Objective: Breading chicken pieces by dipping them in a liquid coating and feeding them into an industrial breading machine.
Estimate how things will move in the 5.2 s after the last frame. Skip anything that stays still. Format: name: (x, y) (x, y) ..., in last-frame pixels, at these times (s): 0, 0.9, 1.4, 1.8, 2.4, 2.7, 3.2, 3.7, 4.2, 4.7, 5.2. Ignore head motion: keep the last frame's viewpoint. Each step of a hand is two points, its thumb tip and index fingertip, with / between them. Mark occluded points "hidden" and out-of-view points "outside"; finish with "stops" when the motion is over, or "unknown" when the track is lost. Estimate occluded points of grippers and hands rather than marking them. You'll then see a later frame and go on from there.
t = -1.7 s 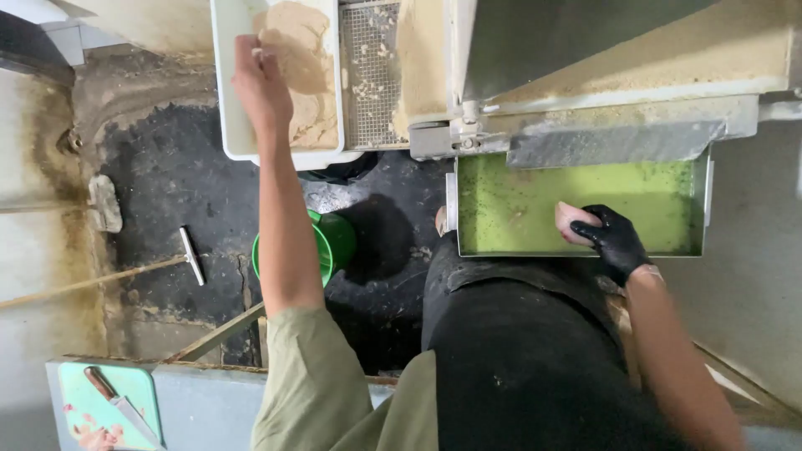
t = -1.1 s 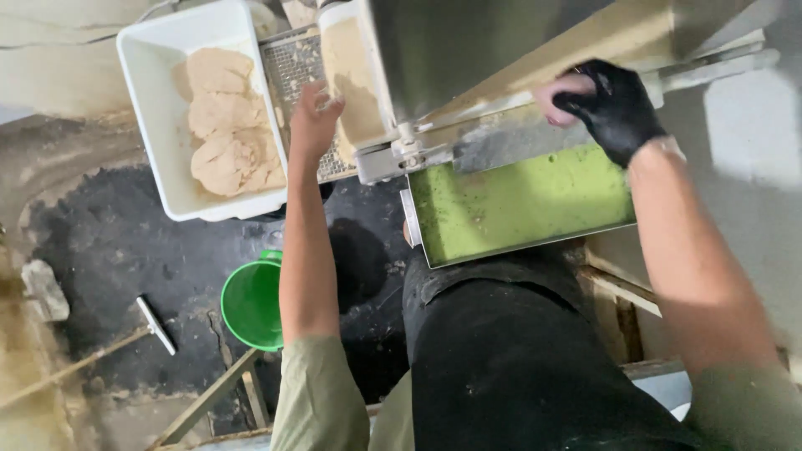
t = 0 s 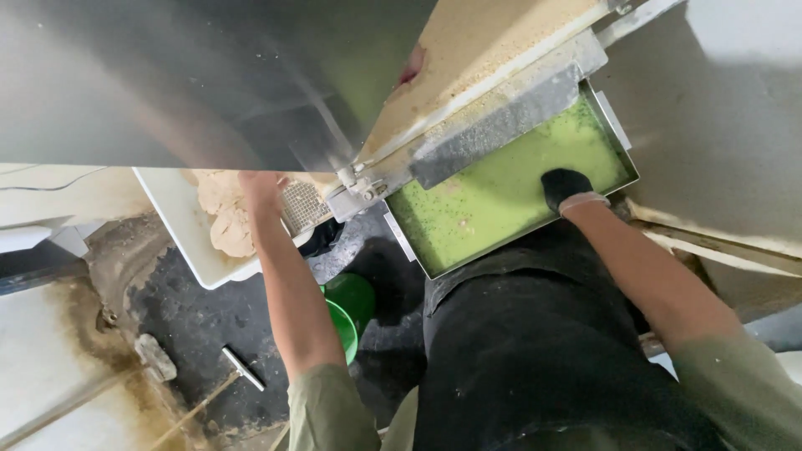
chicken cutlet: (411, 64) hidden hidden hidden hidden (300, 146) (272, 144) (251, 202) (451, 113) (409, 66) hidden
breaded chicken cutlet: hidden (260, 202) (462, 112) hidden hidden hidden hidden hidden hidden hidden hidden
chicken cutlet: hidden (570, 174) (554, 176) (543, 185) (548, 174) (555, 153) (553, 155) (538, 153) (552, 157) (540, 167) (502, 34)
left hand: (263, 140)/(251, 123) (244, 215)/(233, 210) (429, 114)/(421, 92) (488, 103)/(467, 61) (279, 138)/(285, 148) (284, 136)/(288, 136) (251, 145)/(240, 139) (243, 212)/(242, 186) (440, 101)/(426, 88) (451, 213)/(437, 188) (275, 151)/(285, 159)
right hand: (553, 185)/(554, 186) (579, 184)/(588, 175) (552, 183)/(556, 171) (549, 200)/(546, 179) (548, 182)/(559, 172) (568, 153)/(567, 146) (571, 143)/(570, 134) (554, 136)/(559, 130) (564, 138)/(561, 130) (557, 147)/(546, 148) outside

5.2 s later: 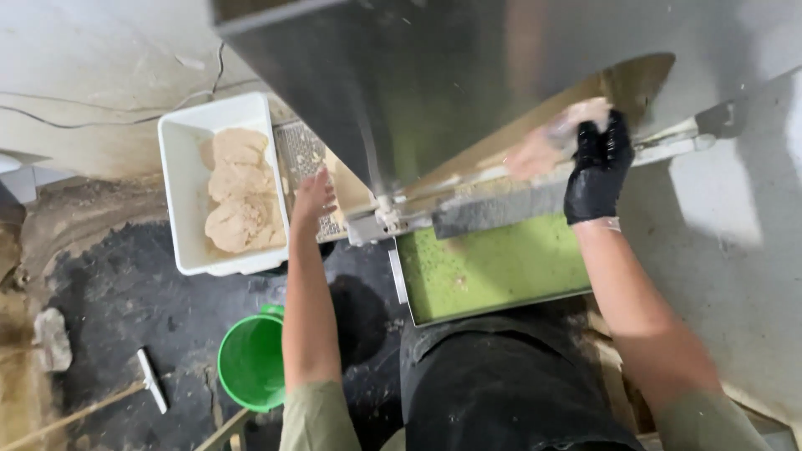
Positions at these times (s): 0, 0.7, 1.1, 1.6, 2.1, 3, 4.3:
chicken cutlet: hidden hidden hidden hidden hidden (336, 160) (229, 144)
breaded chicken cutlet: hidden (322, 195) (309, 182) (285, 158) (209, 218) (229, 222) (229, 222)
left hand: (322, 167)/(323, 177) (311, 163)/(312, 167) (291, 153)/(288, 143) (268, 149)/(269, 140) (249, 211)/(235, 195) (313, 164)/(310, 164) (228, 113)/(227, 115)
right hand: (588, 116)/(608, 103) (486, 142)/(495, 134) (474, 132)/(485, 111) (516, 224)/(516, 195) (512, 261)/(513, 233) (518, 267)/(519, 263) (530, 269)/(540, 268)

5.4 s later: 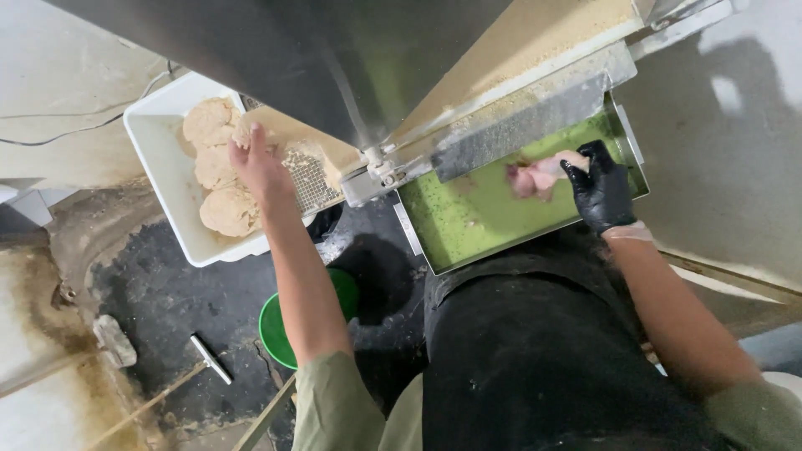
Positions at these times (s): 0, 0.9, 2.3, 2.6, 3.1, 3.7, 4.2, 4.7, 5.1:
chicken cutlet: (273, 130) (238, 121) (458, 41) (467, 37) hidden hidden hidden hidden hidden
chicken cutlet: (541, 174) (526, 183) (591, 185) (580, 190) (547, 189) outside outside stops
left hand: (256, 126)/(241, 123) (190, 121)/(187, 107) (542, 69)/(514, 2) (466, 63)/(439, 48) (494, 74)/(471, 72) (441, 230)/(427, 211) (396, 236)/(386, 215) (316, 129)/(302, 119) (312, 99)/(296, 82)
right hand: (557, 156)/(573, 150) (522, 172)/(533, 165) (581, 173)/(580, 167) (565, 171)/(561, 166) (540, 176)/(537, 164) (495, 31)/(499, 24) (476, 95)/(492, 42) (482, 222)/(466, 201) (485, 202)/(479, 199)

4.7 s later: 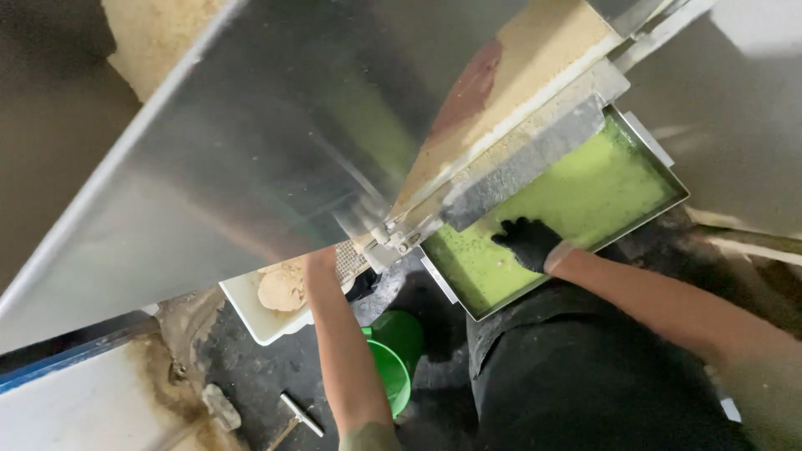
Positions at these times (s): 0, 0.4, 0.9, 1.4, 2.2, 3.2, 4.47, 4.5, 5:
chicken cutlet: hidden hidden hidden (269, 210) (236, 272) (275, 288) stops
chicken cutlet: (469, 88) (469, 88) (469, 88) (469, 88) hidden hidden (249, 232) (249, 235) (258, 263)
chicken cutlet: hidden hidden (513, 232) (538, 230) (532, 243) (546, 221) (466, 213) (464, 207) (449, 188)
left hand: (320, 221)/(309, 212) (311, 196)/(296, 183) (296, 208)/(275, 197) (249, 220)/(237, 199) (166, 312)/(170, 292) (315, 201)/(321, 201) (227, 229)/(227, 214) (223, 229)/(225, 215) (221, 259)/(220, 247)
right hand: (514, 253)/(492, 234) (512, 231)/(505, 229) (527, 218)/(535, 197) (548, 210)/(532, 206) (542, 238)/(537, 234) (564, 187)/(575, 173) (490, 180)/(486, 163) (487, 174)/(484, 158) (450, 70)/(449, 77)

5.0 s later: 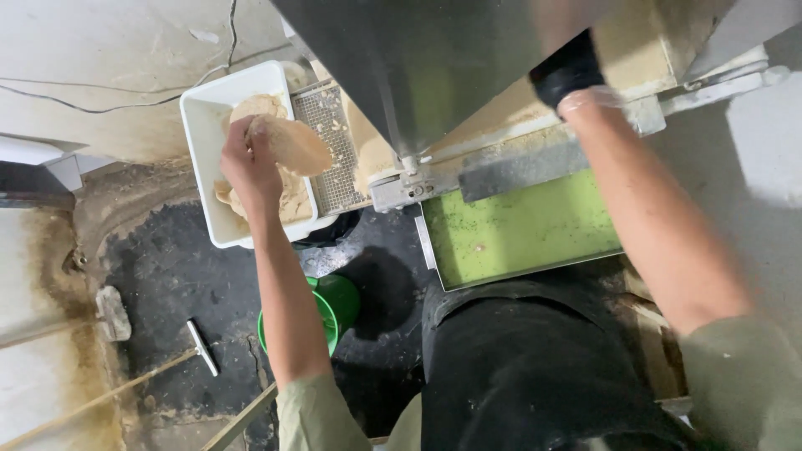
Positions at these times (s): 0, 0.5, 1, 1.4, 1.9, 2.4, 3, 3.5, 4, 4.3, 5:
chicken cutlet: (293, 145) (335, 200) (600, 133) (566, 48) (536, 61) hidden hidden hidden hidden hidden hidden
chicken cutlet: (535, 136) (531, 113) (526, 89) (526, 89) hidden hidden hidden hidden (326, 111) (303, 99) (512, 186)
raw chicken cutlet: hidden hidden hidden hidden hidden hidden (579, 213) (573, 208) (570, 209) (567, 214) (557, 223)
left hand: (253, 126)/(254, 115) (307, 200)/(313, 187) (558, 105)/(559, 113) (638, 63)/(632, 28) (572, 105)/(567, 64) (379, 215)/(370, 204) (358, 141)/(356, 141) (344, 144)/(342, 139) (312, 111)/(308, 97) (286, 95)/(286, 79) (493, 182)/(496, 154)
right hand: (542, 50)/(538, 55) (552, 216)/(550, 205) (581, 224)/(578, 221) (589, 234)/(591, 223) (559, 239)/(565, 209) (564, 213)/(567, 220) (586, 208)/(589, 200) (560, 205)/(572, 199) (569, 197)/(568, 197) (573, 200)/(571, 196) (572, 207)/(568, 204)

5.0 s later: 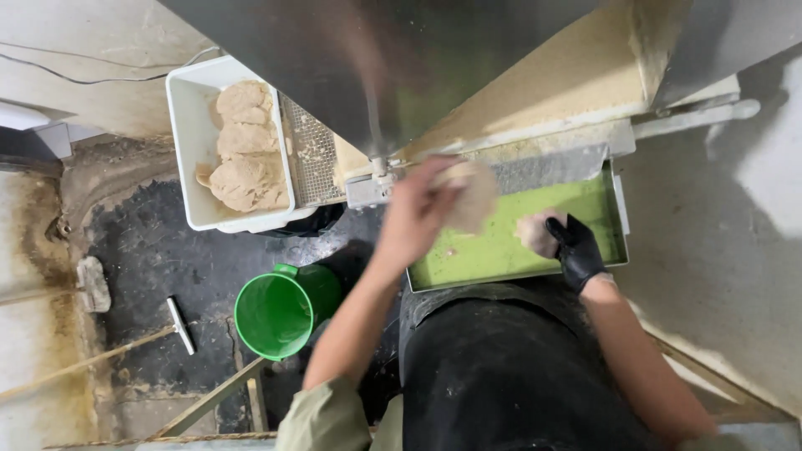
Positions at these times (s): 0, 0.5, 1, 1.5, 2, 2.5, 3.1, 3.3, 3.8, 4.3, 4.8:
chicken cutlet: hidden hidden hidden hidden (329, 127) (310, 110) (233, 126) (237, 179) stops
chicken cutlet: (467, 195) hidden hidden hidden hidden hidden hidden hidden hidden (344, 141) (324, 139)
raw chicken cutlet: (540, 233) (548, 233) (510, 229) (547, 114) (559, 86) (559, 86) (559, 86) hidden hidden hidden hidden
left hand: (463, 188)/(468, 161) (606, 110)/(582, 58) (345, 166)/(334, 173) (320, 120)/(327, 126) (301, 120)/(300, 118) (281, 98)/(270, 87) (175, 119)/(174, 108) (170, 147)/(171, 140) (334, 162)/(320, 145) (333, 121)/(332, 120) (320, 131)/(320, 123)
right hand: (552, 219)/(549, 215) (551, 231)/(552, 219) (504, 227)/(507, 213) (552, 89)/(553, 74) (491, 154)/(494, 127) (524, 200)/(524, 187) (526, 232)/(528, 224) (519, 239)/(523, 231) (459, 254)/(449, 233) (462, 253)/(457, 240) (469, 239)/(468, 237)

